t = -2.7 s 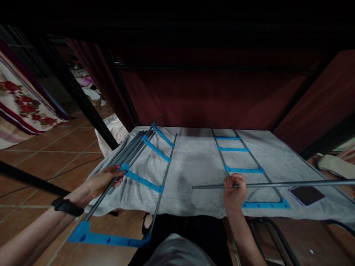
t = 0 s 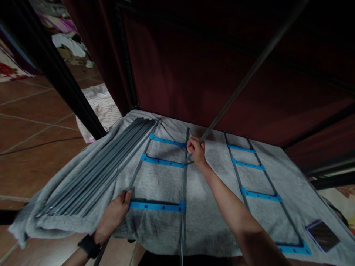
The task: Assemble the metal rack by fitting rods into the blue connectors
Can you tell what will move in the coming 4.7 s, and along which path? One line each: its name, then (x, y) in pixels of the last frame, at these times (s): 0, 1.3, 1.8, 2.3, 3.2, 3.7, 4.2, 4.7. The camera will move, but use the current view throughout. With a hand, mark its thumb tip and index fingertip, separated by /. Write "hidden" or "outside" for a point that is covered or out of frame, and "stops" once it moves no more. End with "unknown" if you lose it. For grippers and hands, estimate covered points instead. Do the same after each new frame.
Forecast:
gray metal rod: (244, 83) (230, 74) (224, 85) (237, 80) (228, 99) (221, 102) stops
left hand: (130, 200)/(132, 195) (160, 179)/(161, 170) (182, 168)/(182, 165) (182, 169)/(182, 164) (113, 178)/(117, 172) (116, 182)/(117, 180) (121, 173)/(120, 170) (120, 169)/(123, 168)
right hand: (189, 140)/(189, 146) (188, 139)/(188, 147) (186, 140)/(187, 149) (187, 142)/(190, 150) (189, 141)/(188, 150) (190, 172)/(188, 167) (191, 202)/(185, 199) (191, 204)/(184, 199)

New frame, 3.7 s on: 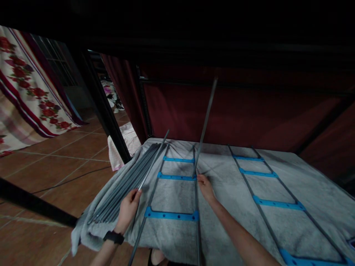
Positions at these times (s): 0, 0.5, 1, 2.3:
gray metal rod: (149, 171) (145, 180) (144, 179) (156, 173)
left hand: (143, 191)/(142, 192) (145, 187)/(143, 186) (143, 184)/(145, 184) (171, 220)/(168, 230)
right hand: (199, 182)/(197, 178) (205, 211)/(198, 209) (204, 213)/(198, 209) (181, 218)/(177, 208)

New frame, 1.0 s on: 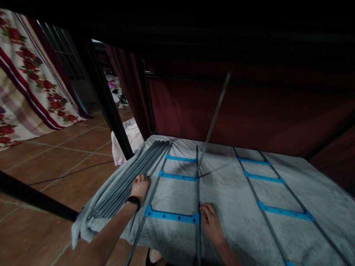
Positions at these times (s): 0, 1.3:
gray metal rod: (146, 176) (158, 172)
left hand: (144, 182)/(146, 181) (171, 223)/(167, 232)
right hand: (206, 216)/(199, 211) (183, 222)/(178, 211)

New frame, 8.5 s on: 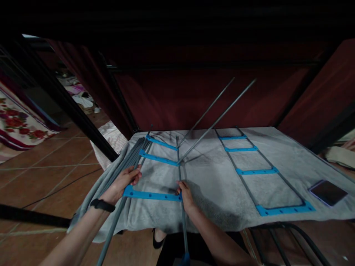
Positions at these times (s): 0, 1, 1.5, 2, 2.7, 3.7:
ladder-like side frame with blue connectors: (154, 194) (125, 187) (127, 188) (128, 186) (136, 181) (136, 181)
ladder-like side frame with blue connectors: (257, 171) (257, 171) (257, 171) (257, 171) (255, 169) (269, 180)
gray metal rod: (216, 123) (193, 164) (192, 161) (191, 160) (187, 161) (183, 163)
gray metal rod: (206, 112) (189, 149) (189, 147) (187, 147) stops
right hand: (179, 183)/(177, 185) (182, 187)/(181, 187) (231, 195)/(229, 195) (253, 181)/(248, 179) (279, 169)/(276, 168) (283, 176)/(284, 178)

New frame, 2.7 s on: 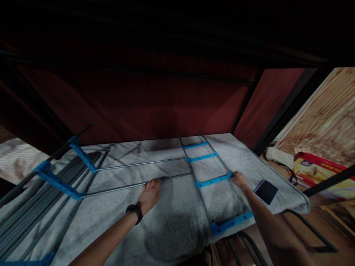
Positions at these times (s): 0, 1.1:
ladder-like side frame with blue connectors: (214, 180) (216, 204)
left hand: (156, 192)/(160, 180) (155, 184)/(160, 182)
right hand: (232, 178)/(231, 176) (226, 199)/(228, 199)

